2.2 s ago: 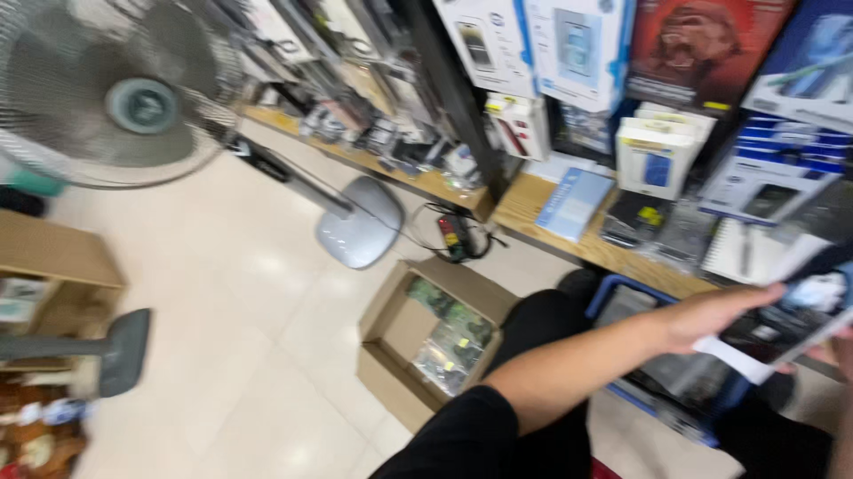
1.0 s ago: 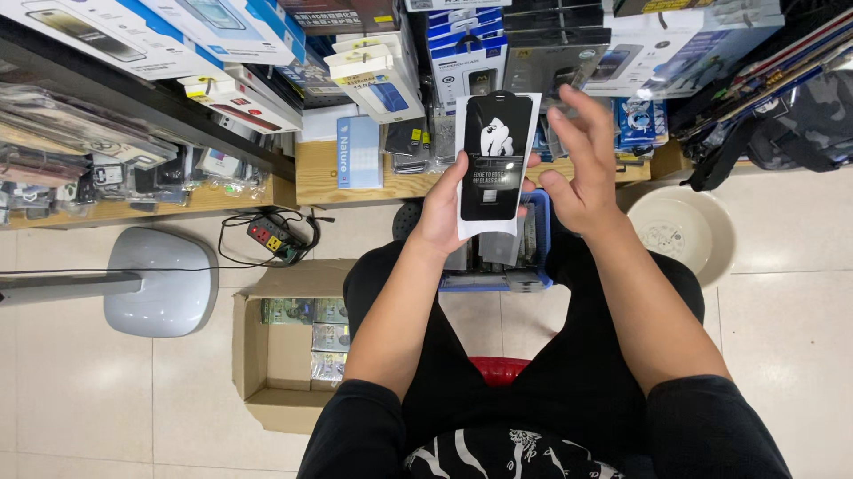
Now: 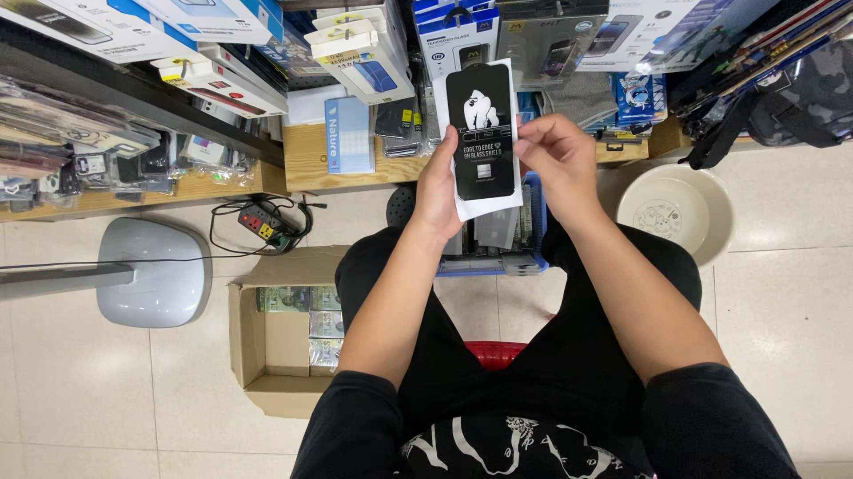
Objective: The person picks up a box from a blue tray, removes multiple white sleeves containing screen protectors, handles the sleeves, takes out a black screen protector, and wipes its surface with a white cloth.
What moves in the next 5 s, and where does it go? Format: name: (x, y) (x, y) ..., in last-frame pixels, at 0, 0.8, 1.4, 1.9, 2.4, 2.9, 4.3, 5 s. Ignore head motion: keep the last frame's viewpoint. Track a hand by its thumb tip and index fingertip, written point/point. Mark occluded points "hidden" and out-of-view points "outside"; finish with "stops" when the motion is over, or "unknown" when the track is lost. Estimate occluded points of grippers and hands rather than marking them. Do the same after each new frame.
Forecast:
black screen protector: (481, 132) (475, 139) (490, 153) (445, 142) (460, 149) (478, 163) (493, 169) (445, 144)
white paper sleeve: (478, 140) (471, 147) (487, 160) (440, 144) (459, 150) (477, 160) (489, 166) (441, 144)
left hand: (459, 119)/(494, 119) (462, 142)/(492, 103) (472, 158)/(497, 145) (419, 135)/(460, 114) (421, 126)/(483, 108) (449, 136)/(501, 127) (466, 144)/(515, 138) (409, 118)/(470, 104)
right hand: (515, 145)/(520, 135) (507, 158)/(510, 151) (523, 161)/(518, 97) (473, 237)/(449, 183) (501, 200)/(496, 136) (483, 205)/(474, 139) (529, 171)/(526, 96) (443, 259)/(419, 208)

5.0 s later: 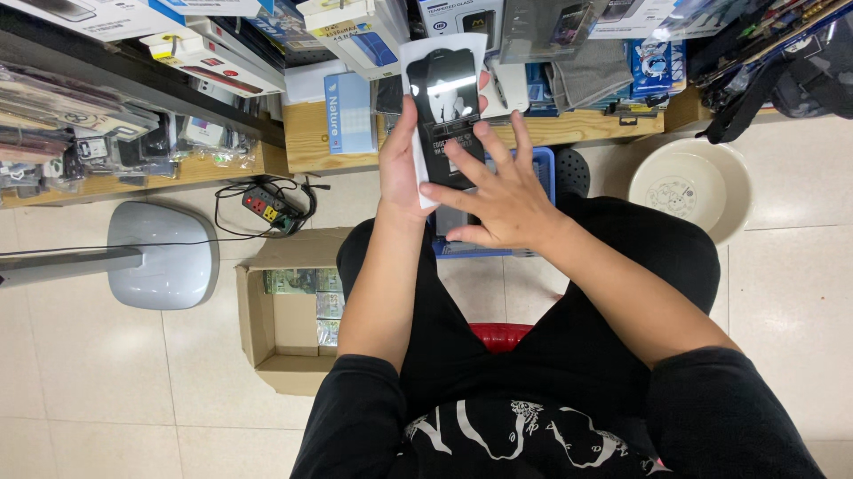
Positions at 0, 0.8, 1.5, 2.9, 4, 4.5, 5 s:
black screen protector: (446, 120) (433, 117) (468, 126) (490, 137) (482, 132) (455, 115) (440, 111)
white paper sleeve: (441, 120) (428, 114) (468, 129) (488, 142) (481, 141) (452, 119) (436, 115)
left hand: (407, 92)/(472, 75) (390, 96)/(450, 65) (427, 99)/(492, 93) (454, 112)/(515, 109) (446, 105)/(504, 96) (415, 100)/(471, 77) (397, 106)/(462, 67)
right hand: (445, 241)/(419, 189) (464, 230)/(439, 173) (476, 225)/(443, 166) (541, 139)/(537, 53) (531, 145)/(528, 67) (509, 161)/(489, 99) (503, 167)/(474, 121)

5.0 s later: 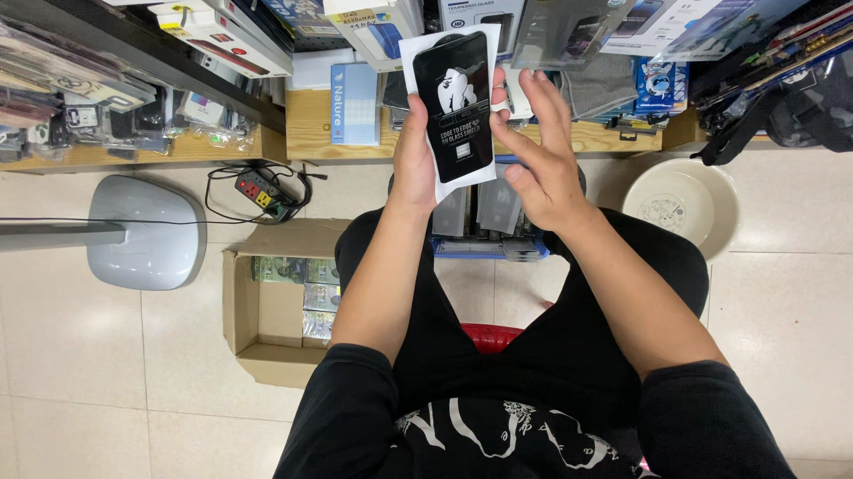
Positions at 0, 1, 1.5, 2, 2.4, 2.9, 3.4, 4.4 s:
black screen protector: (456, 108) (443, 101) (445, 100) (457, 104) (479, 115) (509, 127) (492, 119) (484, 116)
white paper sleeve: (452, 112) (438, 105) (440, 102) (452, 106) (474, 118) (503, 129) (487, 123) (479, 118)
left hand: (414, 99)/(481, 67) (403, 96)/(464, 62) (405, 94)/(463, 59) (421, 101)/(480, 76) (444, 106)/(498, 81) (477, 114)/(531, 116) (461, 104)/(511, 102) (450, 105)/(500, 103)
right hand: (514, 170)/(489, 122) (494, 172)/(479, 154) (492, 170)/(477, 157) (498, 163)/(489, 140) (530, 152)/(541, 91) (542, 140)/(554, 69) (530, 143)/(525, 89) (524, 147)/(514, 108)

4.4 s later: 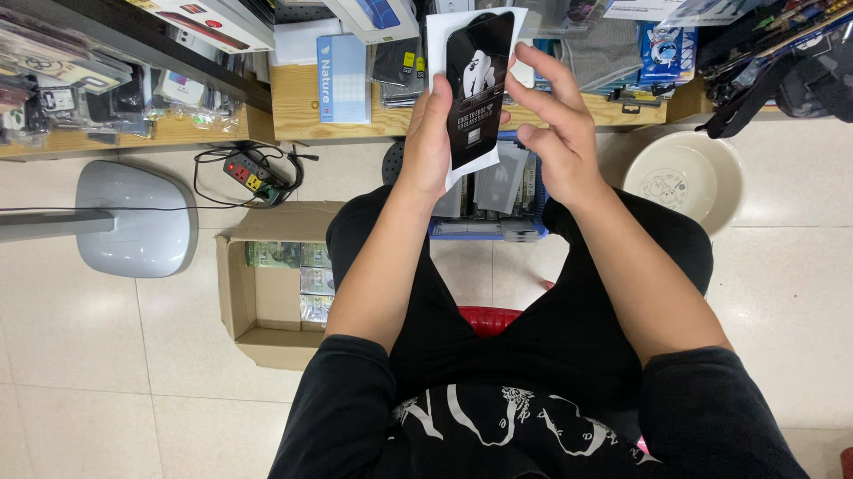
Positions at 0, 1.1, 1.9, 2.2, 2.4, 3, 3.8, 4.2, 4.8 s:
black screen protector: (477, 90) (451, 81) (444, 82) (422, 72) (430, 78) (438, 83) (434, 75) (483, 85) (524, 87)
white paper sleeve: (472, 93) (445, 87) (436, 87) (417, 79) (419, 79) (431, 94) (422, 84) (460, 90) (495, 89)
left hand: (440, 79)/(494, 76) (414, 79)/(447, 51) (403, 82)/(463, 42) (374, 60)/(428, 12) (382, 59)/(438, 29) (390, 62)/(449, 43) (392, 55)/(427, 30) (476, 83)/(472, 44) (537, 150)/(500, 44)
right hand: (521, 125)/(509, 82) (498, 136)/(480, 126) (502, 143)/(481, 140) (501, 159)/(487, 125) (463, 203)/(450, 149) (462, 201)/(449, 143) (493, 192)/(479, 129) (514, 197)/(472, 141) (576, 155)/(516, 110)

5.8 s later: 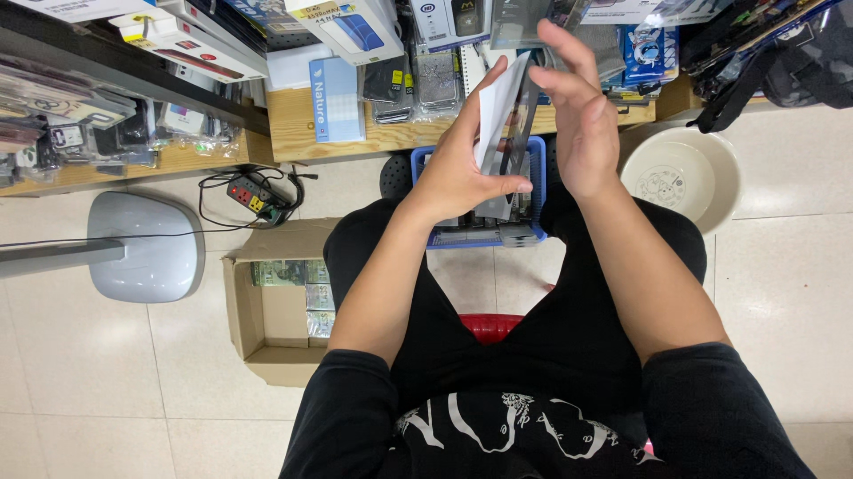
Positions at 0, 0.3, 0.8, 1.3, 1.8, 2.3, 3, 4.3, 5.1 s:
black screen protector: (520, 117) (518, 122) (521, 122) (569, 108) (560, 113) (557, 120) (552, 118) (550, 113) (508, 139)
white paper sleeve: (496, 113) (499, 113) (498, 114) (424, 95) (435, 99) (439, 101) (444, 102) (484, 99) (462, 103)
left hand: (538, 184)/(503, 64) (539, 189)/(506, 69) (534, 191)/(505, 72) (460, 106)/(426, 55) (459, 103)/(436, 63) (465, 104)/(440, 60) (470, 107)/(452, 69) (518, 127)/(471, 66) (518, 128)/(443, 71)
right hand: (598, 104)/(532, 79) (600, 96)/(532, 74) (556, 115)/(521, 57) (646, 50)/(552, 32) (630, 50)/(539, 47) (623, 59)/(532, 52) (616, 53)/(530, 51) (610, 47)/(527, 45) (544, 97)/(487, 85)

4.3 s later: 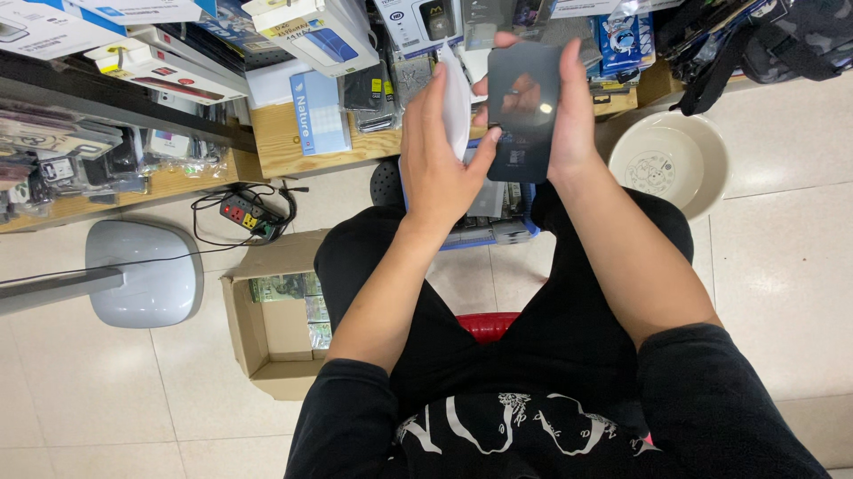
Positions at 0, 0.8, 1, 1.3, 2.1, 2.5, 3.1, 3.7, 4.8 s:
black screen protector: (522, 112) (483, 141) (477, 152) (484, 143) (539, 102) (498, 107) (459, 128) (452, 124) (461, 124)
white paper sleeve: (456, 104) (435, 109) (408, 104) (411, 101) (481, 111) (483, 107) (461, 133) (452, 129) (460, 126)
left hand: (494, 128)/(440, 73) (493, 129)/(413, 79) (462, 113)/(382, 73) (463, 115)/(388, 70) (516, 168)/(481, 72) (513, 143)/(480, 71) (418, 113)/(491, 94) (416, 113)/(482, 91) (443, 113)/(488, 100)
right hand: (573, 43)/(494, 46) (513, 97)/(459, 89) (501, 109)/(449, 98) (519, 95)/(462, 84) (602, 36)/(528, 27) (512, 82)/(500, 44) (551, 80)/(513, 54) (534, 80)/(496, 72) (528, 80)/(502, 52)

